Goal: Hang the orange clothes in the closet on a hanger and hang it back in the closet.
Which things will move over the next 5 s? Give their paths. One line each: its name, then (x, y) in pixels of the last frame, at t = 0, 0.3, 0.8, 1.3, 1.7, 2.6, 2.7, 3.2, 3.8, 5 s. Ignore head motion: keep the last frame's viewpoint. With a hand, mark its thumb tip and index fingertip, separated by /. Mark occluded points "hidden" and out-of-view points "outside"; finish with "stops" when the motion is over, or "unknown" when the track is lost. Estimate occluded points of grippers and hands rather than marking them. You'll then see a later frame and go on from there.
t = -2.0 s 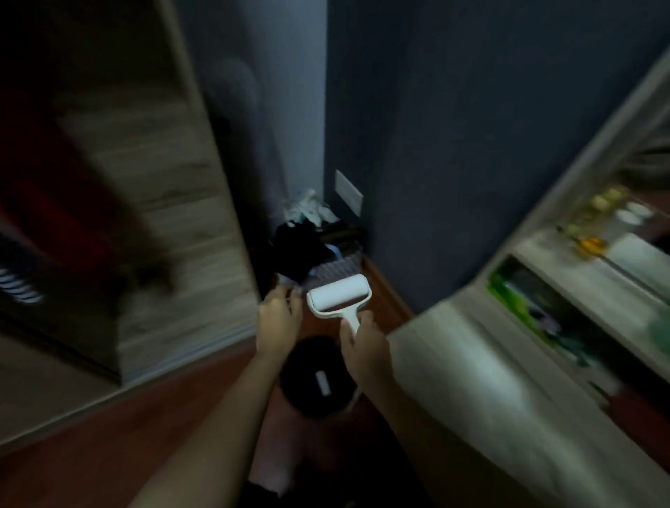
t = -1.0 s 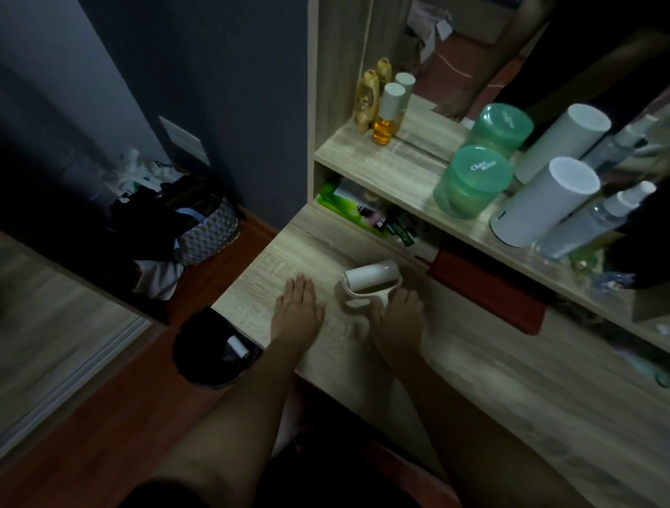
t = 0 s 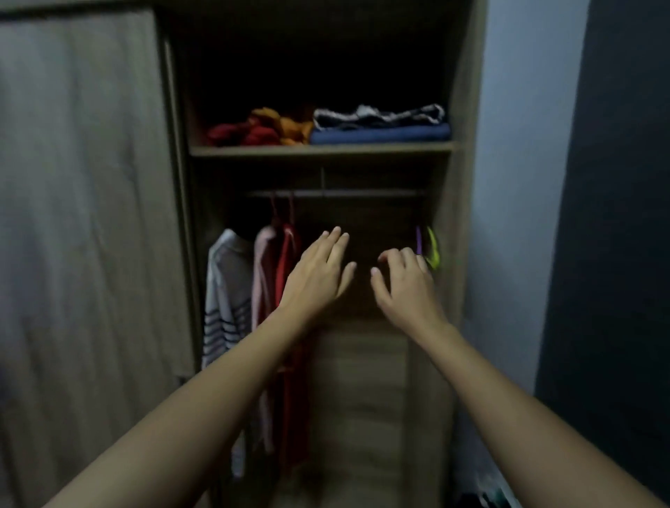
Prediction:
orange T-shirt: (283, 127) (283, 127) (283, 127) (294, 129) (292, 124) (311, 47) (319, 75) (332, 205) (354, 254) (357, 355)
left hand: (345, 256)/(334, 228) (269, 181)/(262, 159) (258, 149)/(253, 121) (257, 159)/(259, 145) (255, 159)/(257, 146) (260, 32)/(251, 8) (253, 36)/(248, 21) (283, 144)/(290, 145) (318, 163)/(320, 154) (341, 256)/(345, 269)
right hand: (368, 263)/(374, 254) (297, 176)/(306, 165) (275, 125)/(278, 100) (266, 97)/(287, 111) (281, 119)/(282, 98) (323, 7)/outside (317, 41)/(330, 31) (363, 140)/(382, 163) (370, 148)/(365, 151) (426, 280)/(406, 269)

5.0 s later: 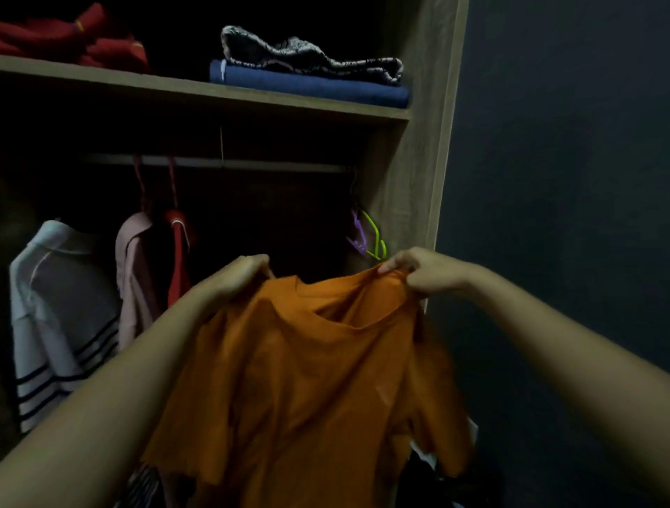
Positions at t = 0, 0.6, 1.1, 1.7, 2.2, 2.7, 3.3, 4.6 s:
orange T-shirt: (314, 388) (398, 345) (357, 377) (309, 375) (318, 380) (293, 419) (322, 412) (327, 425)
purple plastic hanger: (358, 233) (358, 229) (299, 242) (226, 310) (218, 327) (229, 327) (219, 314) (281, 301)
left hand: (277, 256)/(284, 273) (360, 219)/(352, 226) (311, 266)/(307, 278) (159, 373)/(152, 393) (145, 396)/(140, 418) (191, 381)/(182, 406) (302, 355)/(283, 331) (210, 432)/(208, 435)
right hand: (402, 282)/(373, 269) (408, 273)/(376, 251) (374, 290)/(350, 264) (339, 273)/(325, 243) (334, 261)/(325, 233) (255, 301)/(261, 291) (250, 289)/(265, 284) (308, 284)/(320, 281)

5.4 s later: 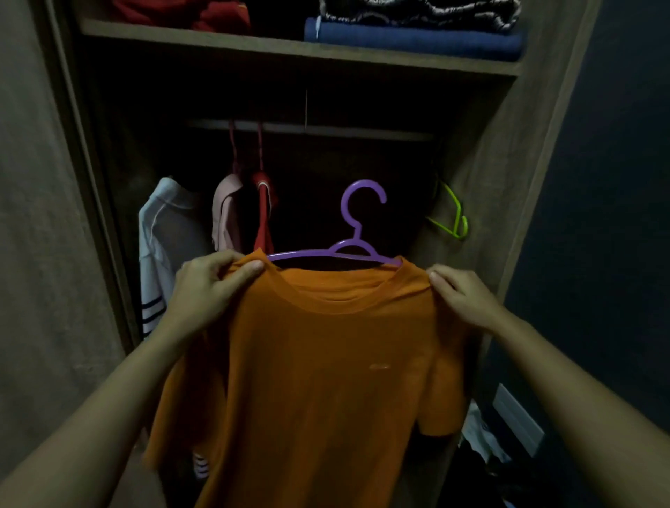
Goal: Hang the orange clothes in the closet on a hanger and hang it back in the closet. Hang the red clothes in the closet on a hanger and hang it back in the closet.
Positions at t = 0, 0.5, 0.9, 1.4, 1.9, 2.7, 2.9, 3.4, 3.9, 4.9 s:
orange T-shirt: (319, 382) (331, 378) (357, 368) (365, 325) (359, 239) (316, 279) stops
red polo shirt with yellow trim: (183, 14) (183, 14) (183, 14) (183, 14) (183, 14) (183, 14) (183, 14) outside outside (380, 422)
purple plastic hanger: (354, 247) (354, 240) (365, 237) (369, 182) (346, 140) (333, 134) stops
red polo shirt with white trim: (263, 215) (263, 215) (263, 215) (263, 215) (272, 264) (284, 240) (250, 278) stops
left hand: (262, 264)/(262, 265) (291, 270)/(281, 276) (300, 264)/(308, 249) (341, 186)/(314, 177) (274, 207)/(273, 186) (281, 182)/(280, 161) (201, 15)/outside outside outside (328, 262)/(332, 257)
right hand: (427, 269)/(416, 280) (419, 250)/(414, 266) (405, 242)/(398, 226) (342, 198)/(362, 193) (340, 171)/(341, 154) (319, 158)/(323, 159) (291, 85)/(291, 85) (220, 1)/outside outside (569, 328)/(532, 340)

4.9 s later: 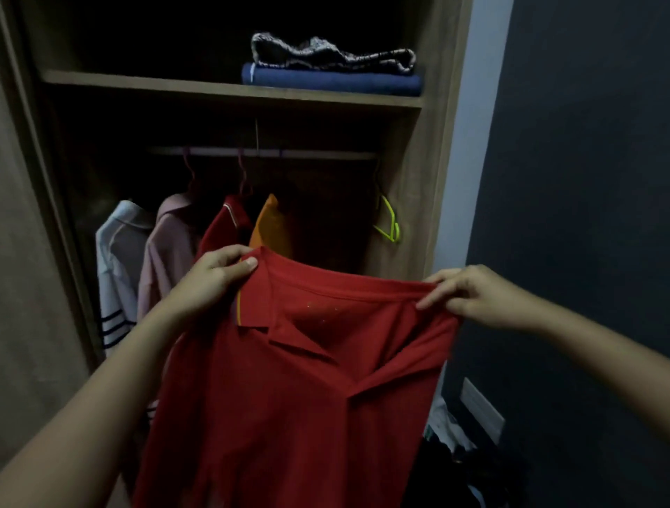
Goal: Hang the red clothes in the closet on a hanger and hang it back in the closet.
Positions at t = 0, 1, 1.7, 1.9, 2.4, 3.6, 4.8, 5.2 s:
red polo shirt with yellow trim: (304, 393) (403, 344) (392, 366) (383, 387) (354, 380) (337, 431) (298, 353) (324, 298)
lime green plastic hanger: (388, 218) (391, 198) (342, 223) (304, 267) (286, 321) (309, 328) (329, 234) (328, 192)
left hand: (262, 266)/(267, 262) (399, 202)/(394, 214) (321, 255)/(323, 271) (257, 321)/(267, 331) (204, 362)/(203, 389) (238, 364)/(245, 360) (288, 271)/(290, 266) (264, 218)/(242, 200)
right hand: (453, 307)/(420, 316) (417, 254)/(411, 255) (413, 274)/(395, 267) (401, 297)/(383, 277) (346, 294)/(316, 274) (318, 309)/(335, 309) (291, 247)/(301, 249) (318, 208)/(315, 202)

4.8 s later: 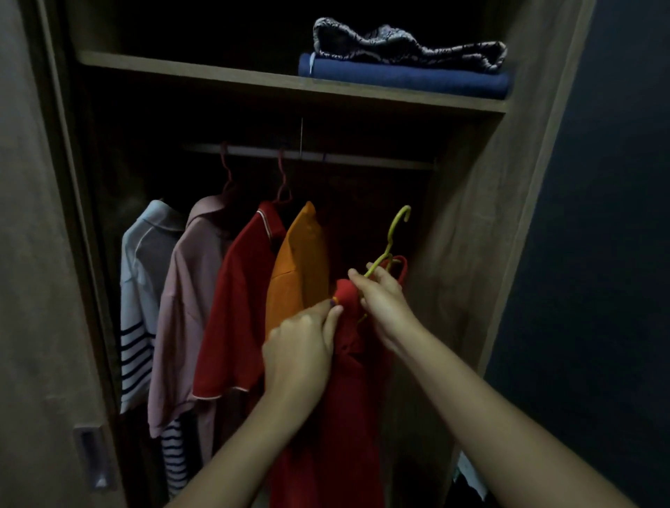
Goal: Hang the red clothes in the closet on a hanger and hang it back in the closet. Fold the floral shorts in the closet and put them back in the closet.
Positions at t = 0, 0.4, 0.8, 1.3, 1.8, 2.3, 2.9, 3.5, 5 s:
orange T-shirt: (298, 272) (298, 272) (300, 258) (293, 310) stops
red polo shirt with yellow trim: (345, 403) (367, 326) (363, 282) (348, 288) stops
lime green plastic hanger: (385, 257) (380, 205) (374, 179) (372, 184) stops
black and white patterned shorts: (408, 47) (408, 47) (408, 47) (408, 47) (397, 43) outside (466, 127) (397, 447) (390, 507)
left hand: (342, 302)/(341, 294) (306, 231)/(283, 208) (315, 230)/(319, 215) (331, 86)/(333, 86) (342, 31)/(345, 8) outside (260, 70)/(286, 39) (262, 285)/(268, 266) (387, 349)/(391, 323)
right hand: (341, 269)/(349, 270) (366, 222)/(362, 215) (366, 198)/(359, 194) (390, 126)/(390, 135) (464, 76)/(452, 42) outside outside/(605, 116) (574, 334)/(562, 323) (429, 336)/(403, 336)

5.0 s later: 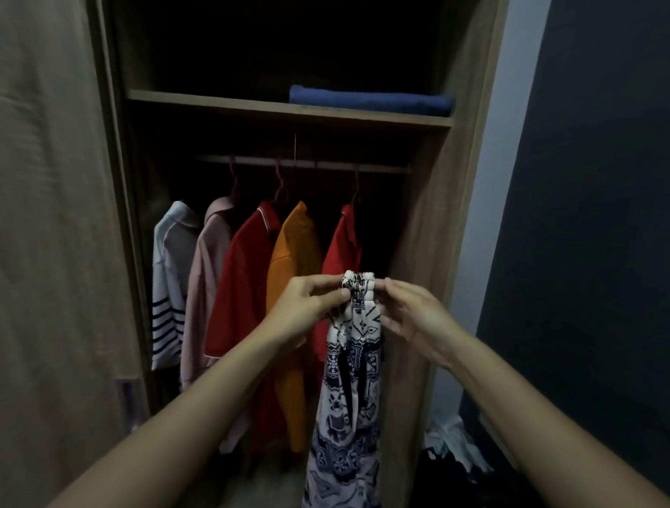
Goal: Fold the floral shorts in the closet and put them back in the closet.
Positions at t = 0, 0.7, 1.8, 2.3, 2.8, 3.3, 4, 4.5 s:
black and white patterned shorts: (349, 393) (371, 438) (340, 368) (345, 359) (346, 367) (348, 369) (257, 480) (268, 469)
left hand: (349, 292)/(354, 278) (363, 329)/(348, 331) (312, 420)/(320, 400) (294, 409)/(294, 417) (270, 443)/(278, 437) (286, 467)/(285, 455) (306, 366)/(294, 377) (303, 338)/(284, 345)
right hand: (377, 282)/(359, 283) (365, 294)/(367, 282) (339, 232)/(345, 224) (369, 222)/(380, 211) (386, 228)/(405, 224) (381, 240)/(404, 241) (329, 353)/(320, 361) (300, 362)/(299, 359)

